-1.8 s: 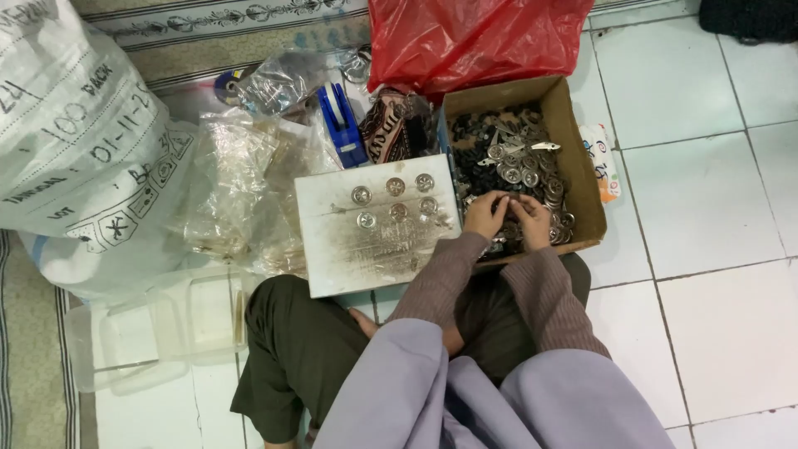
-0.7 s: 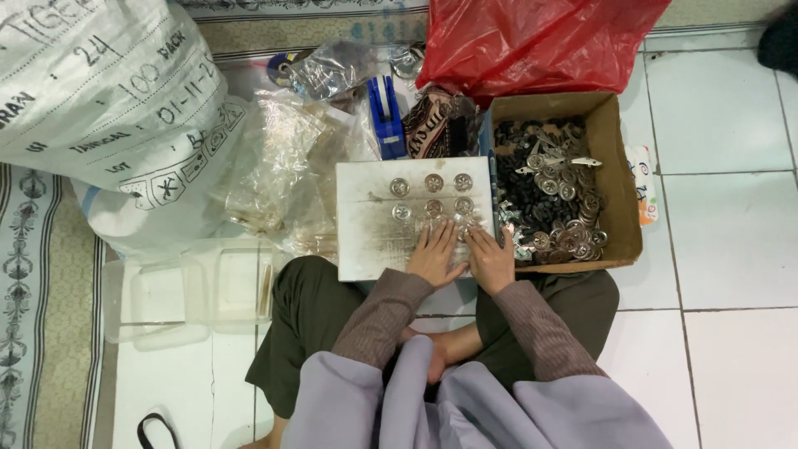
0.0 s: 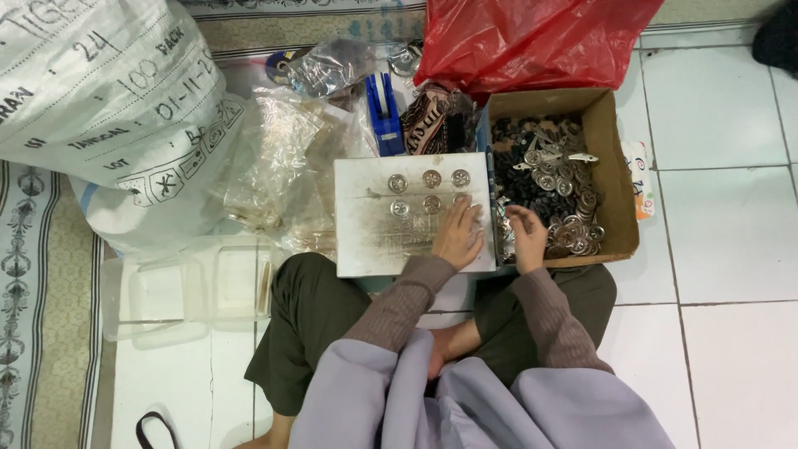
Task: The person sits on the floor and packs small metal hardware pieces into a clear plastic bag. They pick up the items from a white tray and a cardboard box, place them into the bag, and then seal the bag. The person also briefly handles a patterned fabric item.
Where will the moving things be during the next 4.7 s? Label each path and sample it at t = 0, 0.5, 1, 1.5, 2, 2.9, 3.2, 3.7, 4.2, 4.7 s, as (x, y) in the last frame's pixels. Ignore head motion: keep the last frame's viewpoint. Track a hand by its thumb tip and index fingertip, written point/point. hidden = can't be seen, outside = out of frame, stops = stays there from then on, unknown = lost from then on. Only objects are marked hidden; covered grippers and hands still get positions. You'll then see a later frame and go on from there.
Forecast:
round silver metal piece: hidden hidden (539, 218) (536, 226) (535, 211) (433, 226) (435, 229) (434, 235) (434, 232) (434, 225)
left hand: (483, 233)/(480, 204) (527, 237)/(528, 218) (534, 221)/(540, 211) (538, 213)/(531, 217) (537, 215)/(536, 203) (423, 241)/(429, 231) (439, 253)/(439, 237) (436, 244)/(435, 229) (434, 240)/(435, 229) (534, 205)/(533, 179)
right hand: (513, 216)/(510, 208) (535, 233)/(546, 220) (537, 218)/(543, 213) (547, 215)/(546, 216) (540, 212)/(542, 208) (444, 240)/(437, 236) (441, 247)/(437, 243) (456, 245)/(456, 230) (460, 240)/(458, 229) (541, 198)/(545, 188)

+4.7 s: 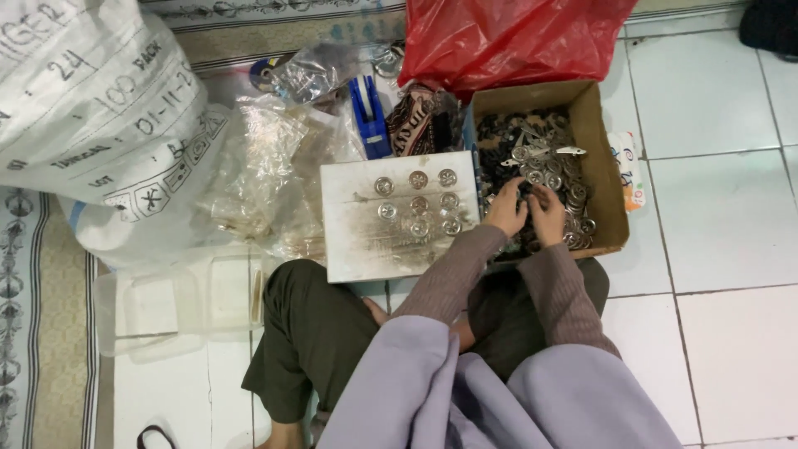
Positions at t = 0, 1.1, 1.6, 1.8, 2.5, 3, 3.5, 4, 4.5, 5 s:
round silver metal piece: hidden (528, 201) (464, 220) (419, 228) (392, 231) (395, 230) stops
round silver metal piece: hidden hidden hidden hidden hidden hidden hidden hidden (542, 200) (463, 222)
left hand: (524, 201)/(522, 175) (526, 204)/(524, 197) (463, 219)/(456, 218) (412, 227)/(409, 228) (403, 242)/(403, 233) (423, 230)/(420, 219) (529, 219)/(536, 195) (519, 225)/(525, 195) (537, 200)/(534, 196) (458, 226)/(453, 224)
right hand: (531, 194)/(535, 184) (533, 199)/(533, 196) (471, 221)/(474, 215) (428, 232)/(428, 223) (418, 252)/(417, 229) (456, 230)/(464, 204) (532, 215)/(537, 201) (532, 214)/(529, 198) (546, 204)/(547, 197) (468, 227)/(473, 218)

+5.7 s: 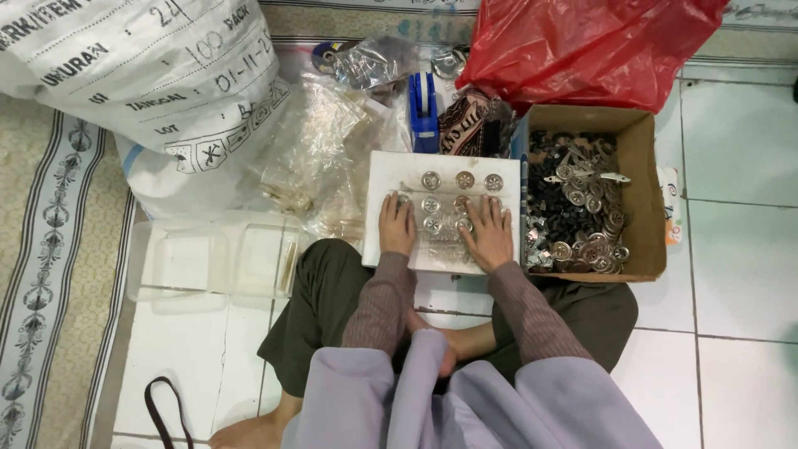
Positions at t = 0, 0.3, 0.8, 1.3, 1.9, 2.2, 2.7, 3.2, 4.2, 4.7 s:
clear plastic bag: hidden hidden hidden hidden hidden (330, 191) (320, 187) (329, 191) (409, 209) (401, 223)
left hand: (411, 213)/(410, 202) (433, 221)/(429, 203) (437, 224)/(435, 202) (435, 221)/(430, 198) (317, 200)/(295, 196) (325, 202)/(309, 200) (328, 206)/(322, 207) (335, 210)/(316, 207) (416, 256)/(411, 233) (397, 253)/(402, 254)
right hand: (459, 225)/(467, 201) (458, 227)/(467, 200) (459, 226)/(464, 201) (455, 228)/(463, 200) (340, 217)/(330, 197) (330, 203)/(332, 182) (320, 206)/(322, 191) (349, 201)/(350, 188) (442, 233)/(445, 217) (451, 239)/(452, 240)

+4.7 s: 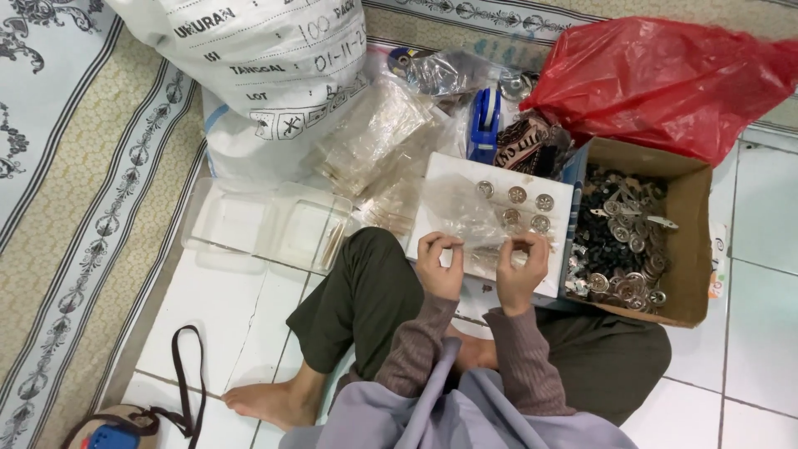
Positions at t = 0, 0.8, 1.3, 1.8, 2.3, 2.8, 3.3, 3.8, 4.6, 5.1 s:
clear plastic bag: (464, 215) (467, 216) (473, 212) (471, 224) (463, 220) (459, 220) (407, 199) (422, 200) (434, 202) (435, 203)
left hand: (455, 243)/(462, 244) (462, 247)/(458, 248) (458, 245)/(456, 237) (441, 243)/(438, 240) (436, 239)/(437, 259) (447, 252)/(438, 257) (407, 224)/(401, 222) (421, 221)/(416, 217) (437, 226)/(430, 220) (437, 230)/(432, 223)
right hand: (509, 238)/(512, 239) (495, 242)/(496, 240) (495, 247)/(500, 256) (483, 253)/(488, 256) (483, 247)/(489, 248) (489, 239)/(494, 236) (465, 211)/(470, 202) (452, 208)/(465, 198) (454, 202)/(466, 198) (463, 211)/(467, 197)

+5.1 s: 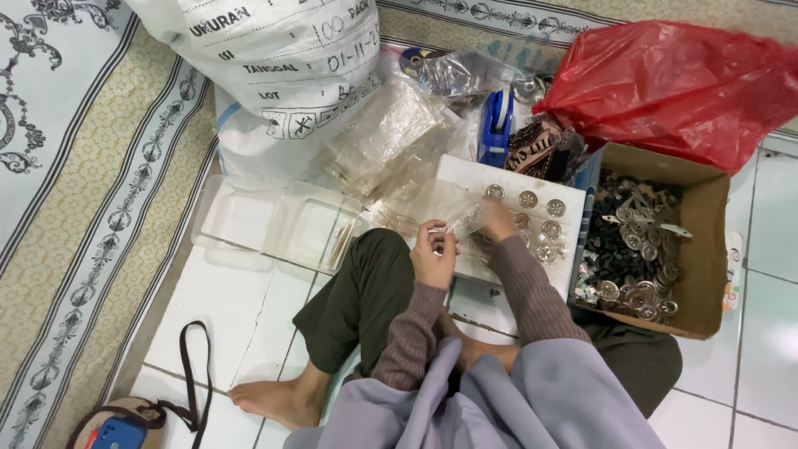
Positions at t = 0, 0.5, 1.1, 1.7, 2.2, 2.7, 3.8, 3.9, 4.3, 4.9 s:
clear plastic bag: (449, 208) (468, 217) (479, 212) (474, 190) (484, 216) (485, 218) (479, 207) (477, 218) (492, 237) (488, 233)
round silver metal piece: hidden (492, 235) (492, 235) (495, 233) (504, 239) (524, 242) hidden hidden hidden hidden
round silver metal piece: hidden (517, 222) (486, 196) (453, 170) (458, 197) (456, 196) (456, 214) stops
round silver metal piece: (497, 217) (497, 217) hidden hidden hidden hidden (497, 217) (504, 220) (565, 249) (515, 239)
left hand: (450, 235)/(445, 228) (455, 236)/(451, 227) (461, 216)/(462, 212) (483, 209)/(485, 204) (489, 242)/(488, 237) (490, 243)/(491, 238) (478, 212)/(471, 207) (490, 227)/(480, 223) (509, 251)/(504, 249) (496, 242)/(501, 238)
right hand: (475, 216)/(480, 202) (515, 217)/(528, 213) (510, 205)/(509, 197) (489, 241)/(500, 230) (490, 239)/(499, 237) (516, 244)/(533, 235) (491, 219)/(506, 213) (499, 223)/(510, 213) (561, 248)/(577, 245) (511, 234)/(521, 227)

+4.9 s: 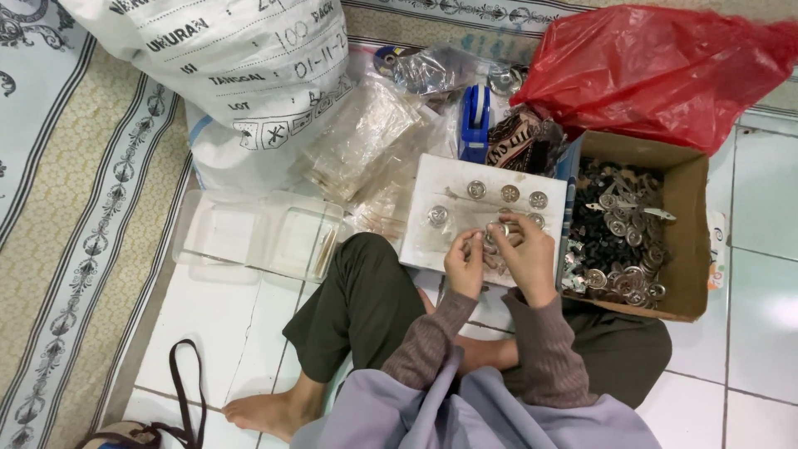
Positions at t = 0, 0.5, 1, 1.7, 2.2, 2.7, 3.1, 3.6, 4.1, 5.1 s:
clear plastic bag: (469, 228) (469, 219) (424, 195) (452, 216) (465, 206) (457, 218) (465, 225) (470, 223) stops
round silver metal piece: (502, 237) (502, 237) (502, 237) (502, 237) (502, 237) (501, 238) (501, 238) (501, 238) (503, 215) hidden
round silver metal piece: (438, 216) hidden hidden (424, 208) (429, 214) (434, 220) (438, 224) stops
round silver metal piece: (475, 190) (475, 190) (478, 188) (501, 227) hidden hidden hidden hidden hidden hidden
left hand: (478, 236)/(483, 232) (421, 205)/(427, 200) (433, 190)/(437, 187) (480, 220)/(483, 217) (410, 189)/(416, 183) (466, 205)/(471, 198) (492, 231)/(496, 227) (477, 227)/(481, 223) (466, 223)/(468, 218) (483, 211)/(486, 205)
right hand: (490, 228)/(500, 220) (518, 185)/(511, 177) (472, 196)/(486, 184) (508, 229)/(510, 220) (524, 216)/(524, 203) (494, 250)/(507, 246) (490, 252)/(500, 237) (491, 247)/(513, 230) (502, 223)/(503, 216) (488, 227)/(509, 218)

